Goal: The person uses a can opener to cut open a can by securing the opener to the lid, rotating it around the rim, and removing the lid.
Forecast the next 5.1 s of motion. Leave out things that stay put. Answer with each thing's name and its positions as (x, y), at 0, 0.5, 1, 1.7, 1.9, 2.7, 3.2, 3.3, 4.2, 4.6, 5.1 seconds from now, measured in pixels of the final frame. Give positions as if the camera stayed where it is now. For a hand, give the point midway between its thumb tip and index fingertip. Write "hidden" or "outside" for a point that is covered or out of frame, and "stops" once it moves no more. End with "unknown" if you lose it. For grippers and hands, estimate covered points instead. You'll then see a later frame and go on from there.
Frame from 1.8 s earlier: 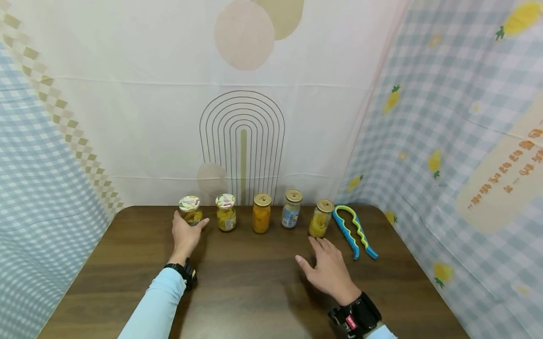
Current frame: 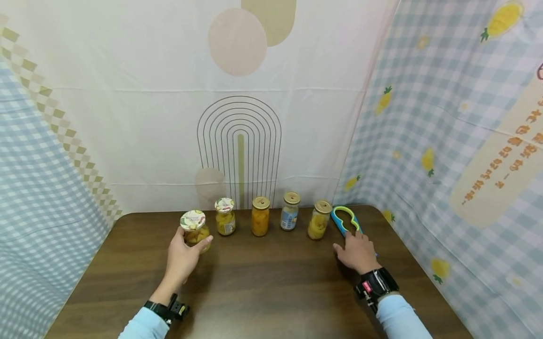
glass jar of yellow fruit: (197, 234) (205, 252) (213, 263) (213, 263) (215, 263) (224, 262) (232, 258) (233, 258) (240, 254) stops
white patterned jar lid: (193, 219) (202, 236) (211, 248) (211, 246) (214, 246) (224, 245) (233, 241) (235, 240) (243, 237) (249, 236) (248, 237)
blue and green jar opener: (350, 227) (350, 229) (349, 229) (350, 228) (351, 229) (356, 214) (334, 205) (325, 206) (264, 224) (246, 235) (244, 240)
left hand: (203, 230) (215, 245) (224, 257) (224, 255) (226, 257) (234, 257) (242, 252) (243, 252) (251, 250) stops
right hand: (342, 239) (351, 245) (354, 248) (353, 245) (354, 245) (361, 237) (342, 230) (335, 232) (289, 250) (276, 257) (271, 263)

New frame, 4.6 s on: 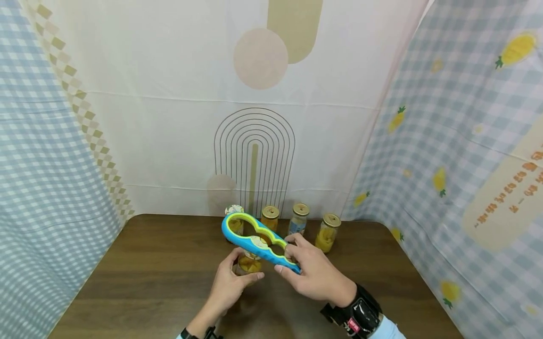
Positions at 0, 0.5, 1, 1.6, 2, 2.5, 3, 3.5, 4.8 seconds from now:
glass jar of yellow fruit: (251, 263) (250, 264) (249, 266) (247, 266) (247, 267) (246, 269) (244, 273) (244, 274) (227, 272)
white patterned jar lid: (258, 243) (257, 244) (255, 246) (254, 247) (254, 247) (252, 249) (249, 250) (249, 251) (272, 238)
blue and green jar opener: (259, 241) (256, 245) (254, 247) (253, 247) (253, 247) (249, 249) (247, 250) (246, 251) (271, 238)
left hand: (261, 260) (260, 261) (257, 260) (255, 260) (255, 263) (255, 264) (252, 267) (252, 268) (236, 273)
right hand: (285, 266) (279, 272) (278, 275) (278, 272) (274, 268) (277, 265) (275, 262) (274, 264) (293, 256)

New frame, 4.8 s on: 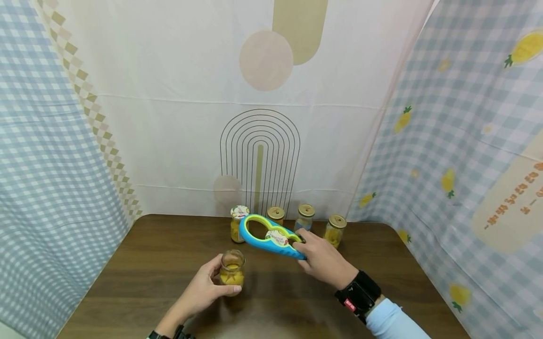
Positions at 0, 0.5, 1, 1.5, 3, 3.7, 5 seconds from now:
glass jar of yellow fruit: (232, 271) (215, 258) (208, 247) (206, 233) (202, 224) stops
white patterned jar lid: (277, 238) (281, 238) (282, 240) (278, 242) (275, 242) (273, 241) (262, 245)
blue and green jar opener: (276, 238) (279, 238) (281, 240) (276, 242) (273, 242) (271, 241) (259, 245)
left hand: (242, 273) (220, 253) (216, 244) (213, 235) (204, 230) (221, 252) (251, 238)
right hand: (298, 256) (302, 258) (303, 258) (300, 260) (299, 259) (296, 259) (285, 258)

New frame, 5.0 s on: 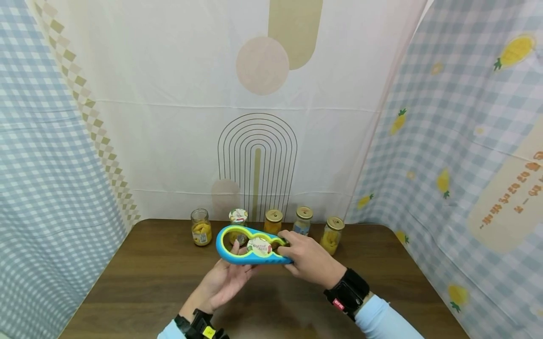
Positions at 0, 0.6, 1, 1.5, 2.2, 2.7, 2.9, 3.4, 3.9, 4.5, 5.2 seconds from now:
white patterned jar lid: (260, 247) (257, 252) (255, 251) (244, 254) (207, 264) (203, 270) (201, 275) (199, 281) (199, 281) (198, 265) (199, 256)
blue and green jar opener: (257, 247) (254, 252) (254, 251) (272, 236) (296, 226) (294, 226) (294, 227) (289, 231) (290, 234) stops
left hand: (249, 240) (253, 244) (253, 243) (244, 245) (215, 259) (211, 265) (210, 271) (207, 283) (206, 283) (203, 266) (205, 257)
right hand: (283, 259) (279, 264) (280, 264) (297, 253) (316, 247) (315, 247) (314, 247) (311, 250) (311, 254) stops

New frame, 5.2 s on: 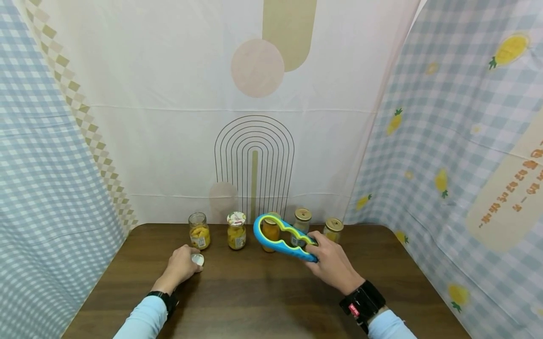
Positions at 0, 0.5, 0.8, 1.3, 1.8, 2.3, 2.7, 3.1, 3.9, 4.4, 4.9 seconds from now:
glass jar of yellow fruit: (237, 234) (237, 234) (237, 234) (237, 234) (237, 234) (237, 234) (237, 234) (237, 231) (241, 235) (246, 250) (242, 262)
white patterned jar lid: (237, 218) (237, 218) (237, 218) (237, 218) (237, 218) (237, 218) (237, 218) (237, 219) (240, 224) (245, 237) (244, 247)
blue and green jar opener: (287, 237) (285, 235) (284, 233) (285, 232) (284, 232) (283, 230) (282, 231) (280, 231) (281, 232) (277, 233) (273, 237)
left hand: (203, 260) (204, 260) (205, 260) (220, 267) (223, 269) (227, 247) (234, 231) (243, 227) (248, 231) (254, 243) (252, 255)
right hand: (307, 259) (305, 256) (305, 254) (304, 252) (304, 252) (303, 251) (303, 251) (302, 251) (304, 252) (297, 256) (295, 261)

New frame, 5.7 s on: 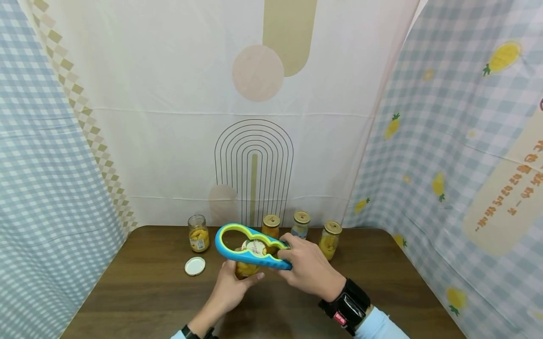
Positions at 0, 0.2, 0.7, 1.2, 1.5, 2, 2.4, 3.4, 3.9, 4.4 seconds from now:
glass jar of yellow fruit: (248, 266) (248, 268) (249, 270) (249, 271) (249, 271) (249, 271) (248, 277) (246, 281) (233, 270) (230, 270)
white patterned jar lid: (254, 249) (255, 249) (257, 251) (256, 251) (257, 252) (256, 250) (255, 256) (256, 259) (280, 245) (286, 245)
blue and green jar opener: (255, 248) (253, 248) (254, 250) (253, 251) (255, 251) (254, 250) (252, 256) (253, 260) (277, 245) (284, 244)
left hand: (259, 261) (260, 262) (262, 264) (260, 266) (261, 266) (262, 266) (260, 269) (259, 275) (245, 269) (241, 269)
right hand: (280, 266) (279, 269) (279, 272) (275, 266) (275, 267) (277, 266) (276, 266) (279, 266) (301, 259) (308, 259)

